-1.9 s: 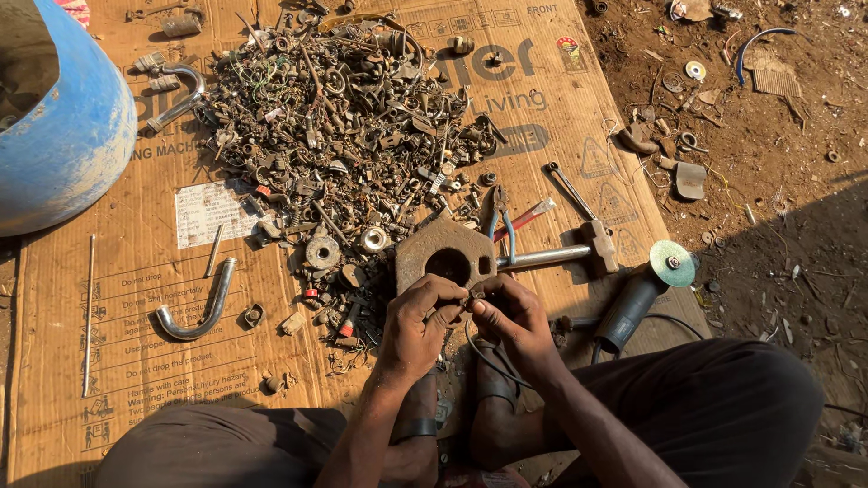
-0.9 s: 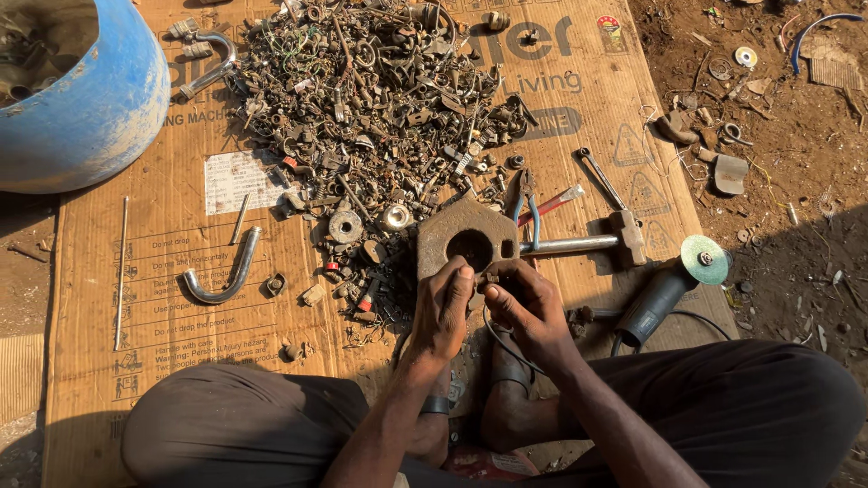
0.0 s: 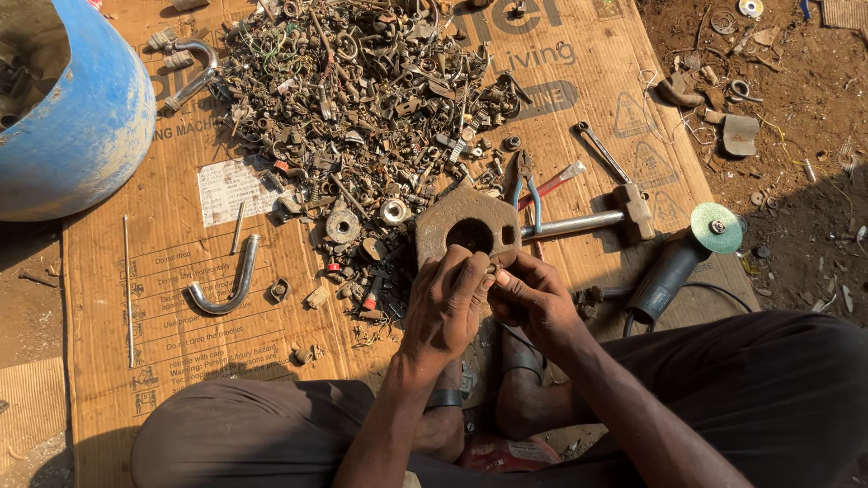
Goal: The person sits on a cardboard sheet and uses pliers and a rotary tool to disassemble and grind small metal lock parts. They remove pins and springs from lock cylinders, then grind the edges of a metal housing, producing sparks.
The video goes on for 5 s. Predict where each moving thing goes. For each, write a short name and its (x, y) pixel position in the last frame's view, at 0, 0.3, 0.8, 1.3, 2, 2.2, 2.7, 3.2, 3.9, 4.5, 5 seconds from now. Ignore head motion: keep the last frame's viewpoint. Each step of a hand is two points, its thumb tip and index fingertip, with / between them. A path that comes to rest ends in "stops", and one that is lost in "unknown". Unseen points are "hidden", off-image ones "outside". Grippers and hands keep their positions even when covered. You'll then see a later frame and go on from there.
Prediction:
left hand: (488, 274)/(484, 258) (466, 260)/(473, 284) (487, 280)/(488, 256) (475, 252)/(474, 275) (492, 273)/(485, 253) (485, 268)/(474, 265) (468, 253)/(466, 276) (466, 251)/(472, 281) (473, 252)/(466, 288) (469, 256)/(483, 283) (490, 267)/(478, 271)
right hand: (503, 272)/(489, 273) (482, 286)/(482, 270) (500, 273)/(487, 274) (489, 277)/(482, 265) (502, 269)/(490, 266) (500, 275)/(488, 271) (489, 279)/(487, 263) (485, 280)/(488, 257) (482, 283)/(480, 266) (490, 281)/(489, 260) (503, 278)/(490, 270)

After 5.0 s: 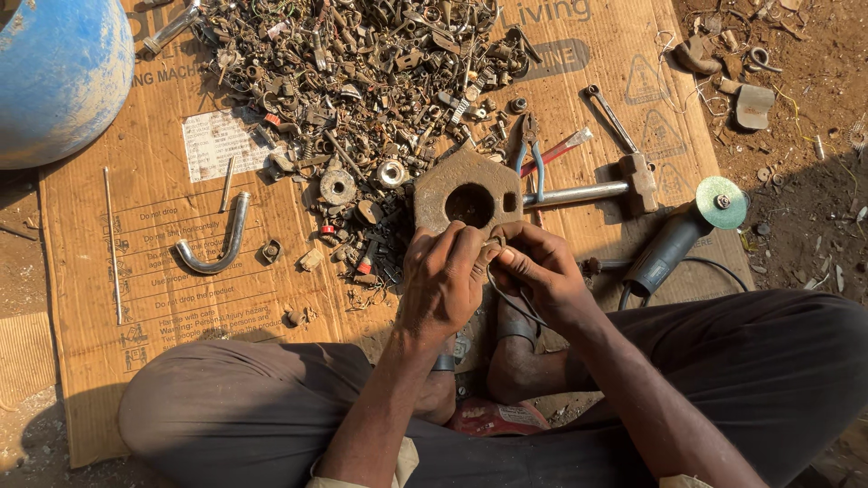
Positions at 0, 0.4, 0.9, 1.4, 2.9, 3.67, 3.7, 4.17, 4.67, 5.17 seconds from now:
small dark metal lock part: (492, 248) (490, 244) (498, 251) (487, 249) (518, 240) (493, 252) (493, 248) (499, 255) hidden hidden
left hand: (490, 240)/(477, 245) (475, 226)/(476, 262) (502, 247)/(492, 226) (475, 229)/(488, 259) (448, 222)/(448, 272) (444, 213)/(439, 183) (456, 220)/(447, 177) (458, 222)/(463, 225) (427, 267)/(428, 272) (456, 306)/(460, 304)
right hand: (503, 252)/(489, 244) (488, 258)/(486, 236) (517, 247)/(501, 249) (490, 266)/(494, 238) (509, 253)/(507, 250) (538, 212)/(482, 223) (538, 211)/(482, 221) (534, 227)/(493, 237) (409, 124)/(393, 110) (399, 217)/(389, 202)

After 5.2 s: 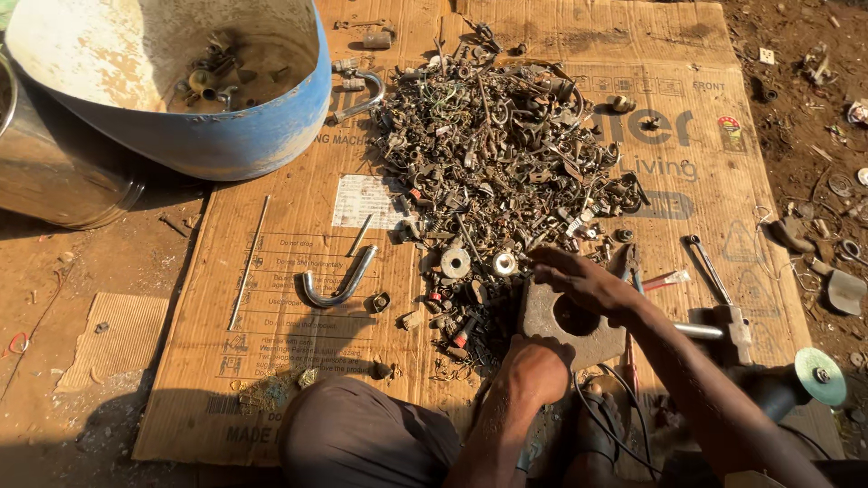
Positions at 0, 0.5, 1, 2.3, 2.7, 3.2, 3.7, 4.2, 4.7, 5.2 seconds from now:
brass lock cylinder: hidden hidden hidden (597, 319) (620, 311) (622, 318) (629, 324) (621, 323) (578, 313) (551, 305)
left hand: (552, 371)/(553, 371) (558, 356)/(555, 349) (511, 196)/(517, 171) (611, 315)/(615, 310) (621, 309)/(623, 302) (630, 311)/(632, 306) (638, 336)/(650, 315) (643, 341)/(654, 301) (580, 323)/(593, 295) (559, 321)/(561, 287)
right hand: (543, 273)/(528, 257) (665, 395)/(653, 357) (625, 414)/(612, 376) (627, 332)/(614, 310) (654, 332)/(649, 301) (662, 340)/(651, 304) (662, 330)/(649, 312) (651, 325)/(639, 307) (633, 315)/(626, 303) (673, 321)/(671, 312)

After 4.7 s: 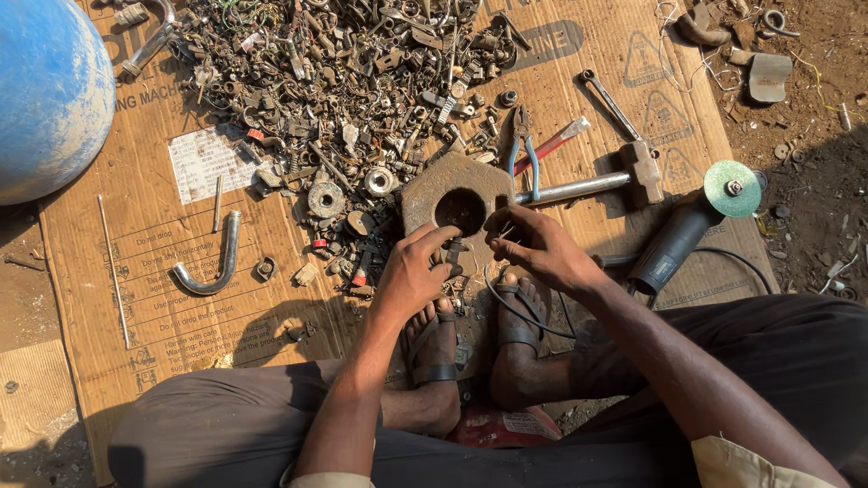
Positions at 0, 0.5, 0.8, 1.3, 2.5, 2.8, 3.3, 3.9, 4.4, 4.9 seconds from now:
angle grinder with green disc: (689, 225) (689, 225) (689, 222) (694, 207) (715, 385) (603, 295) (585, 242) stops
left hand: (449, 268)/(453, 233) (448, 261)/(440, 224) (444, 266)/(436, 213) (434, 240)/(429, 207) (601, 435)/(599, 341) (577, 389)/(586, 326) (573, 348)/(583, 305) (579, 354)/(586, 301) (571, 339)/(571, 286) (568, 348)/(571, 284)
right hand: (493, 245)/(489, 230) (562, 219)/(562, 208) (683, 213)/(689, 230) (685, 190)/(677, 190) (690, 345)/(674, 259) (591, 291)/(585, 268) (579, 243)/(570, 251) (576, 243)/(565, 251) (583, 239)/(567, 251) (584, 240)/(568, 249)

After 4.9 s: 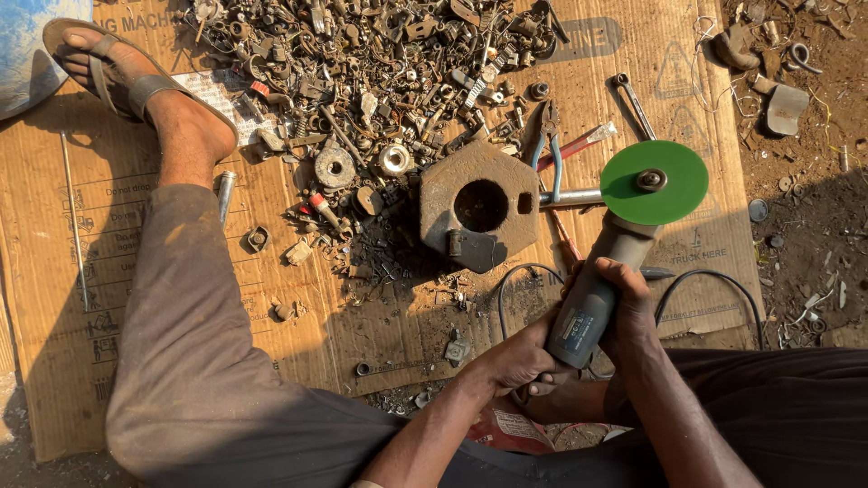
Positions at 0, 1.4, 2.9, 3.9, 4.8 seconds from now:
angle grinder with green disc: (612, 264) (537, 296) (555, 271) (601, 272) (578, 269)
left hand: (570, 372)/(573, 300) (448, 253)/(449, 237) (418, 247)/(415, 242) (558, 365)/(565, 296) (546, 375)/(516, 338)
right hand: (604, 262)/(580, 266) (517, 319)/(535, 283) (529, 291)/(569, 257) (581, 266)/(591, 255) (557, 269)/(576, 255)

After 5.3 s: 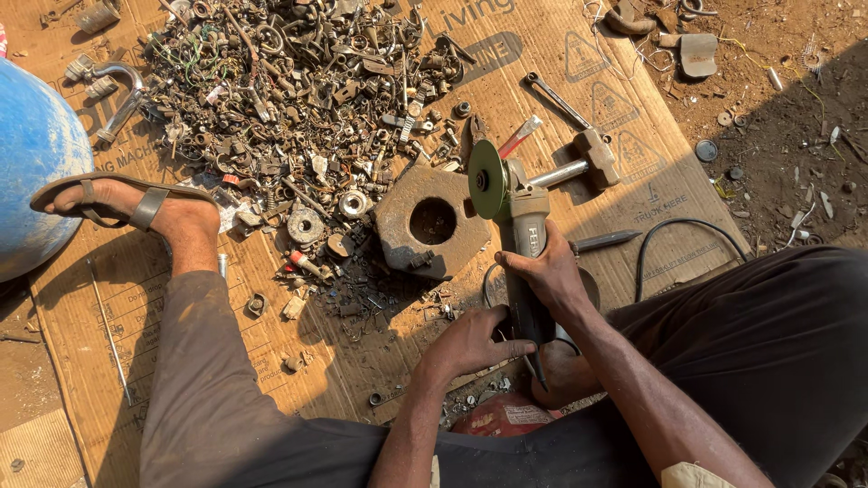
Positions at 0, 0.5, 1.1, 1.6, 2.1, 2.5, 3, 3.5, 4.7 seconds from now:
angle grinder with green disc: (525, 248) (522, 246) (521, 247) (517, 247) (516, 251) (511, 252) (504, 255) (503, 258) (480, 268)
left hand: (534, 356)/(503, 337) (531, 357)/(504, 336) (531, 358)/(502, 339) (531, 358)/(508, 334) (531, 358)/(510, 332) (531, 357)/(513, 330) (529, 358)/(506, 337) (529, 356)/(508, 338) (436, 263)/(429, 243)
right hand: (499, 257)/(523, 236) (498, 260)/(520, 233) (495, 262)/(520, 233) (492, 265)/(518, 234) (491, 267)/(518, 232) (486, 270)/(515, 231) (488, 276)/(514, 226) (489, 278)/(511, 233) (477, 299)/(493, 252)

